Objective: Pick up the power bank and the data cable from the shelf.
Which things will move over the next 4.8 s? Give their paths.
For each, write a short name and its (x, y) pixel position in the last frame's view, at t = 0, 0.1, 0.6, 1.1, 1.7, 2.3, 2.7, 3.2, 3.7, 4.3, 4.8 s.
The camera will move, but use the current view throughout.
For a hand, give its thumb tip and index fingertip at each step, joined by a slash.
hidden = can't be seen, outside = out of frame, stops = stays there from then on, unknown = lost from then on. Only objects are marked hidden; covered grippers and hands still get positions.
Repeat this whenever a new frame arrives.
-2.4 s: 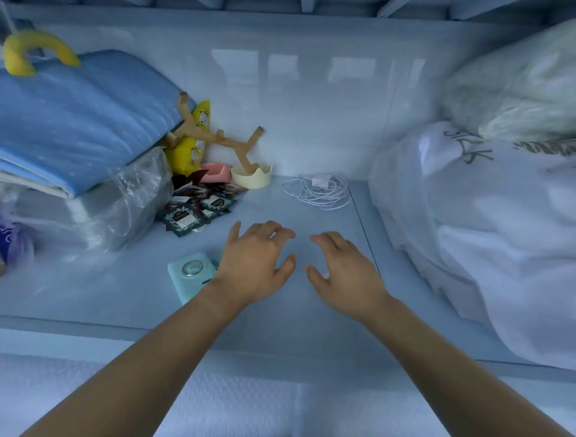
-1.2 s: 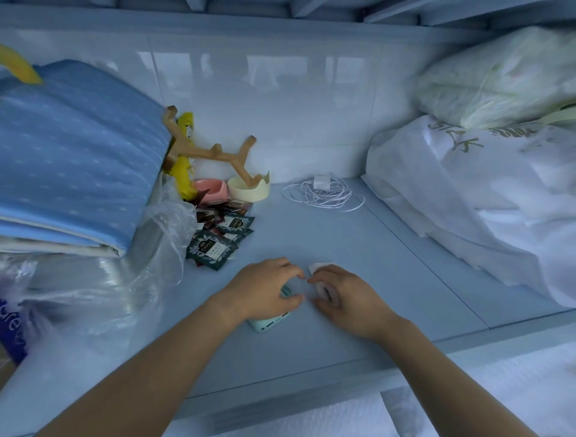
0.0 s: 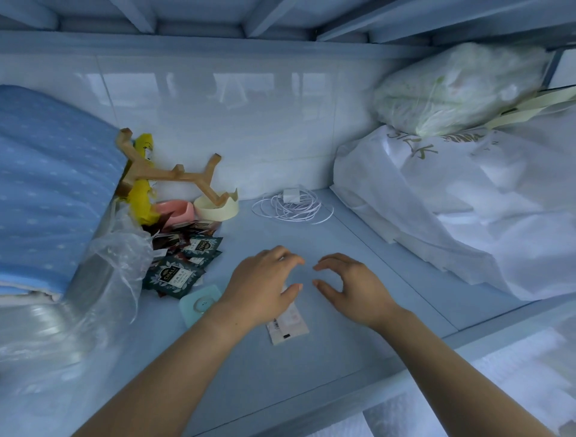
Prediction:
mint green power bank: (200, 307) (200, 307) (200, 307) (200, 307) (200, 307) (200, 307) (200, 307) (200, 307) (200, 307) (200, 307) (216, 311)
white data cable with charger: (292, 205) (292, 205) (292, 205) (294, 206) (304, 213) (315, 224) (325, 247) (329, 250) (326, 259) (315, 260) (315, 260)
small flat white packet: (287, 325) (287, 325) (287, 325) (287, 325) (287, 325) (287, 325) (287, 325) (287, 325) (287, 325) (279, 316) (264, 313)
left hand: (303, 280)/(306, 255) (311, 269)/(314, 246) (319, 241)/(317, 221) (316, 249)/(306, 239) (313, 252)/(300, 235) (313, 251)/(305, 226) (334, 278)/(331, 260) (341, 283)/(345, 266) (313, 289)/(319, 265) (256, 314)/(264, 288) (235, 329)/(242, 300)
right hand: (315, 280)/(313, 267) (323, 268)/(320, 256) (337, 239)/(335, 232) (324, 239)/(321, 220) (328, 237)/(325, 220) (324, 255)/(322, 243) (352, 276)/(340, 236) (349, 286)/(343, 269) (331, 302)/(324, 283) (269, 334)/(266, 304) (258, 322)/(256, 301)

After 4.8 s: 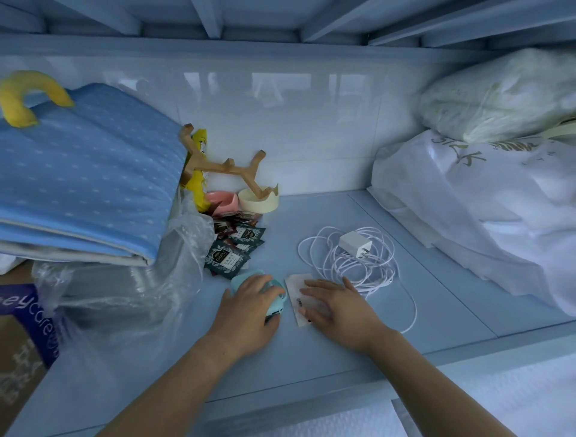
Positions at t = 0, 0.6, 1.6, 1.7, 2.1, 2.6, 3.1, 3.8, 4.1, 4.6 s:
mint green power bank: (261, 293) (284, 276) (287, 271) (287, 271) (287, 271) (287, 271) (292, 268) (297, 271) (299, 277) (306, 269)
small flat white packet: (306, 299) (300, 297) (300, 297) (300, 297) (300, 297) (308, 293) (316, 290) (319, 289) (311, 297) hidden
left hand: (280, 310)/(286, 286) (292, 289)/(294, 269) (352, 268)/(352, 239) (350, 271)/(352, 242) (351, 268)/(347, 243) (348, 268)/(346, 250) (325, 301)/(314, 261) (326, 294)/(317, 265) (308, 298)/(313, 260) (314, 286)/(316, 256)
right hand: (301, 306)/(298, 288) (327, 292)/(319, 271) (351, 278)/(353, 237) (353, 282)/(353, 237) (362, 279)/(359, 233) (358, 278)/(346, 239) (345, 294)/(336, 249) (332, 286)/(327, 253) (334, 291)/(334, 247) (342, 286)/(342, 240)

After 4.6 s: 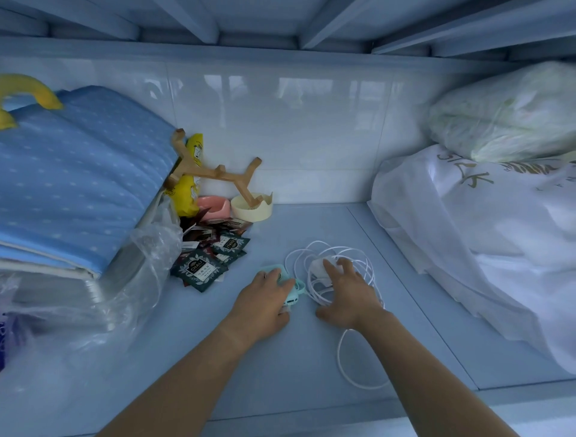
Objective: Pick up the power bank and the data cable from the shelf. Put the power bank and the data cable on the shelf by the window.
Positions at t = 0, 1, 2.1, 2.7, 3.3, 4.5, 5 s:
mint green power bank: (283, 287) (294, 300) outside hidden hidden hidden hidden
white data cable with charger: (333, 278) (340, 297) hidden hidden hidden hidden hidden
left hand: (286, 307)/(293, 275) (283, 308)/(301, 282) outside unknown
right hand: (317, 310)/(323, 259) (332, 317)/(322, 279) outside unknown

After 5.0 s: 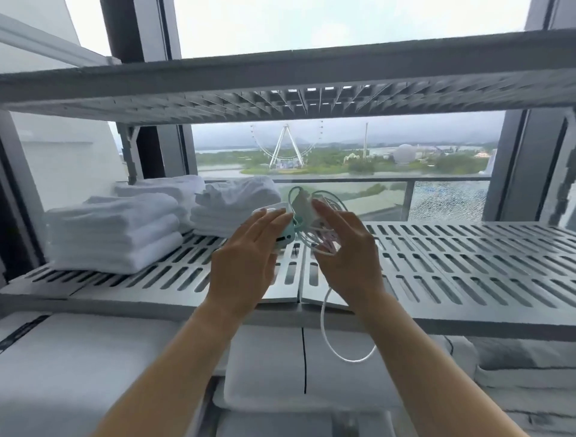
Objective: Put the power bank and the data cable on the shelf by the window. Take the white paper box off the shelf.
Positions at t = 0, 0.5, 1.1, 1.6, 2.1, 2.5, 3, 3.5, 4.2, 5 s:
mint green power bank: (281, 226) (303, 239) (297, 260) (295, 255) (293, 252) (293, 252) (293, 252) (293, 252) hidden hidden
white data cable with charger: (317, 221) (333, 233) (333, 250) (338, 251) (339, 252) (337, 250) (347, 258) (347, 258) hidden hidden
left hand: (267, 246)/(289, 212) (294, 253)/(314, 231) (302, 270)/(310, 251) (323, 268)/(321, 246) (319, 271)/(319, 249) (313, 270)/(313, 253) (305, 297)/(300, 282) (269, 387)/(252, 361) outside unknown
right hand: (324, 246)/(316, 198) (339, 250)/(328, 218) (328, 268)/(318, 239) (325, 273)/(324, 240) (323, 269)/(322, 244) (320, 268)/(319, 250) (309, 287)/(303, 274) (275, 369)/(262, 352) outside unknown

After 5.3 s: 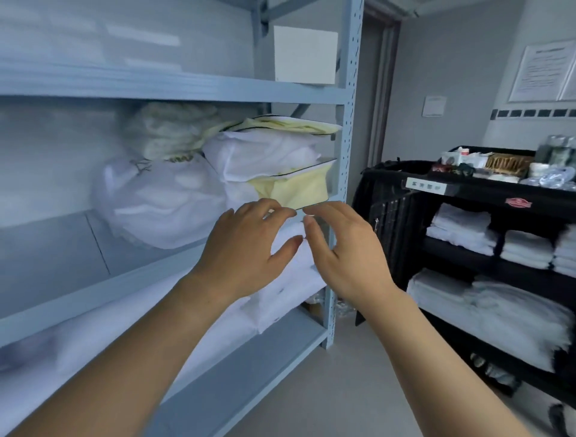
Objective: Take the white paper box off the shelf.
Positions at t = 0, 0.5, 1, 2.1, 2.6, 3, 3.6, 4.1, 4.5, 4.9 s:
white paper box: (301, 56) (301, 56) (301, 56) (301, 56) (304, 58) (307, 57) (325, 60) (332, 65) (344, 88) (364, 117)
left hand: (296, 236)/(293, 211) (310, 171)/(306, 159) (324, 120)/(320, 109) (305, 48)/(306, 35) (305, 44)/(300, 26) (305, 44)/(303, 28) (329, 53)/(325, 43) (333, 83)/(332, 75) (335, 117)/(335, 108) (353, 147)/(350, 140)
right hand: (309, 217)/(302, 208) (318, 156)/(311, 154) (325, 116)/(321, 114) (311, 45)/(309, 40) (308, 43)/(311, 28) (311, 44)/(314, 28) (329, 62)/(336, 45) (336, 87)/(340, 82) (346, 118)/(347, 111) (365, 151)/(367, 142)

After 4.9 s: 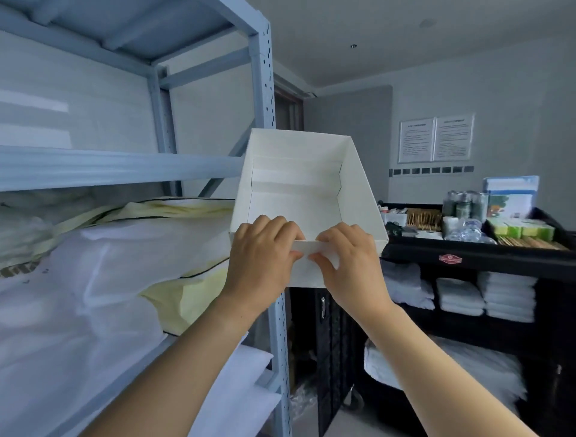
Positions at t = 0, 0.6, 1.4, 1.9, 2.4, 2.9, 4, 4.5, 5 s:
white paper box: (306, 205) (478, 333) hidden hidden hidden hidden hidden hidden hidden
left hand: (298, 253)/(293, 245) (475, 400)/(471, 394) unknown
right hand: (316, 256)/(319, 246) (498, 408)/(505, 398) unknown

